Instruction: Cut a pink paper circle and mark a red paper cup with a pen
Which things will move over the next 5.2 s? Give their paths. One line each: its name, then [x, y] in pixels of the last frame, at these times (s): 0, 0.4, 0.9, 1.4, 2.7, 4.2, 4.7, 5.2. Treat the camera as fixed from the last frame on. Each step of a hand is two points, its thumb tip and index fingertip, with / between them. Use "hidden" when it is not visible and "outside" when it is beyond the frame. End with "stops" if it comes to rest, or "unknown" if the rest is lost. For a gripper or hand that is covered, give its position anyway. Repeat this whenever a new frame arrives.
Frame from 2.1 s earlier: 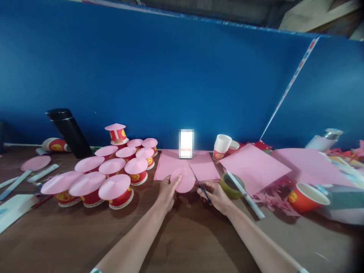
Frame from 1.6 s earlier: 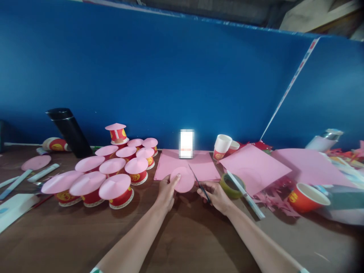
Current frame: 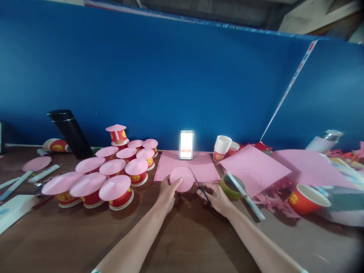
pink paper circle: [182, 179] [181, 179] [181, 179] [180, 179] [179, 178] [187, 185] [184, 203] [202, 195]
black-handled scissors: [202, 190] [202, 189] [202, 190] [201, 190] [208, 183] [203, 188] [201, 194] [207, 210]
left hand: [183, 176]/[181, 173] [182, 176]/[180, 172] [182, 176]/[179, 172] [181, 176]/[178, 172] [180, 176]/[178, 172] [185, 182]/[183, 182] [178, 203]/[178, 200] [197, 189]/[200, 193]
right hand: [196, 192]/[196, 189] [197, 192]/[196, 191] [197, 193]/[197, 192] [196, 192]/[195, 191] [208, 183]/[201, 185] [200, 188]/[209, 192] [197, 195]/[203, 192] [207, 208]/[195, 204]

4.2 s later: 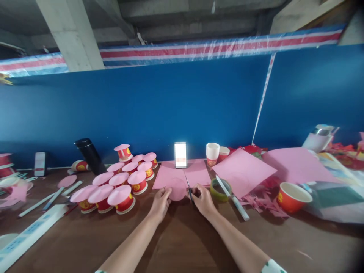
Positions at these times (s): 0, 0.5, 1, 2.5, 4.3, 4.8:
pink paper circle: [176, 190] [169, 204] [182, 196] [182, 202] hidden [167, 174]
black-handled scissors: [189, 191] [187, 197] [188, 209] [182, 218] [189, 187] [186, 189]
left hand: [173, 187]/[173, 187] [164, 203]/[165, 201] [177, 191]/[181, 195] [177, 195]/[180, 201] unknown
right hand: [187, 192]/[195, 195] [183, 197]/[190, 195] [186, 207]/[180, 205] [179, 218]/[176, 216] [190, 191]/[188, 184] [188, 196]/[184, 186]

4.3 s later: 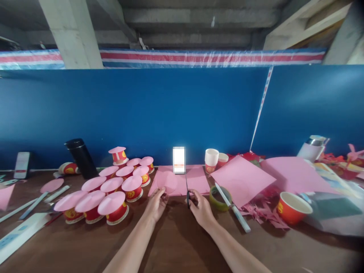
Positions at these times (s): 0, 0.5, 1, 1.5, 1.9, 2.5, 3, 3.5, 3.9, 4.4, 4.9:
pink paper circle: hidden [165, 180] [162, 179] [169, 182] stops
black-handled scissors: [188, 195] [178, 198] [170, 205] [172, 205] [172, 205] [172, 205] [169, 206] stops
right hand: [189, 200]/[187, 192] [187, 205]/[183, 195] [180, 212]/[181, 203] stops

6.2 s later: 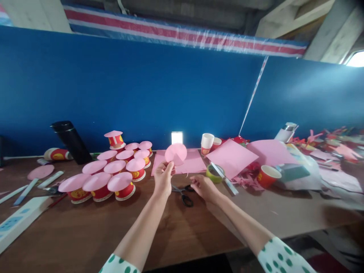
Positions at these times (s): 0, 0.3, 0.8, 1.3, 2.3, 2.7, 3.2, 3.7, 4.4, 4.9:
pink paper circle: [176, 155] [167, 169] [175, 193] [178, 196] [180, 201] [180, 201] [179, 201] [172, 214] [177, 207] [187, 194]
black-handled scissors: [183, 193] [183, 193] [183, 193] [183, 193] [183, 193] [183, 193] [183, 193] [183, 193] [197, 193] [217, 199]
left hand: [173, 161]/[172, 163] [163, 175]/[161, 174] [164, 198]/[170, 194] [167, 202]/[173, 199] [172, 206]/[170, 208] [171, 202]/[172, 206] [159, 191]/[162, 185] [165, 194]/[168, 189] [176, 211]/[178, 206] [188, 199]/[188, 194]
right hand: [193, 185]/[190, 179] [188, 174]/[182, 171] [192, 173]/[188, 175] [236, 174]/[234, 177] [188, 173]/[189, 175] [247, 178]/[250, 183] [187, 208]/[182, 200] [184, 211]/[181, 216] [202, 197]/[202, 197] [224, 203]/[222, 203]

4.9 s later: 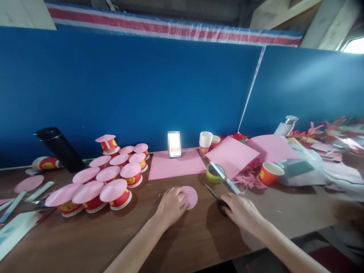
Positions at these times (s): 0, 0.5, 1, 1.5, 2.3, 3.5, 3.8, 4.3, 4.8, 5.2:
pink paper circle: [187, 198] [191, 191] [191, 191] [191, 191] [191, 191] [191, 191] [191, 191] [191, 191] [192, 196] [192, 196]
black-handled scissors: [219, 202] [227, 200] stops
red paper cup: [205, 140] [205, 140] [203, 140] [205, 134] [183, 186] [171, 179] [169, 177] stops
white pen: [218, 171] [218, 171] [218, 171] [218, 171] [218, 171] [214, 167] [215, 167] [196, 199] [196, 188] [196, 187]
left hand: [188, 204]/[188, 198] [181, 186]/[184, 178] [182, 185]/[184, 178] [183, 185]/[185, 179] [191, 196]/[175, 173] [180, 183]/[169, 172] [178, 180]/[165, 171] [174, 177]/[162, 172] stops
right hand: [226, 205]/[225, 206] [225, 171]/[221, 167] [202, 140]/[202, 137] [204, 136]/[205, 135] [187, 183]/[185, 183] [218, 172]/[219, 169] [218, 173]/[215, 169] [204, 199]/[195, 190] [194, 195]/[198, 185] [193, 198]/[198, 186]

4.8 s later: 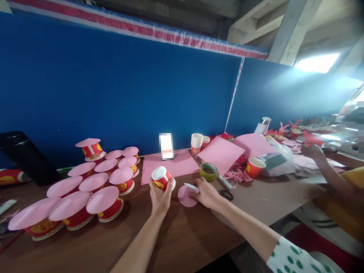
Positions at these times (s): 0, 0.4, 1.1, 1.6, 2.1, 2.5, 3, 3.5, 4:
pink paper circle: [188, 196] [188, 196] [191, 191] [189, 171] [187, 165] [184, 167] hidden hidden hidden
white pen: [192, 187] [192, 186] [195, 181] [191, 161] [190, 156] [189, 156] [183, 172] [182, 173] [180, 176]
left hand: [171, 179]/[158, 174] [171, 179]/[159, 174] [171, 178]/[159, 174] [171, 178]/[159, 174] [172, 180]/[161, 174] [172, 178]/[159, 175] [166, 177]/[165, 173] [164, 176]/[167, 173] [162, 178]/[164, 172]
right hand: [191, 194]/[193, 185] [190, 198]/[194, 185] [192, 191]/[195, 182] [189, 171]/[192, 159] [189, 165]/[191, 154] [185, 160]/[189, 156] [183, 172]/[180, 177] [182, 174]/[182, 184] [173, 183]/[179, 185]

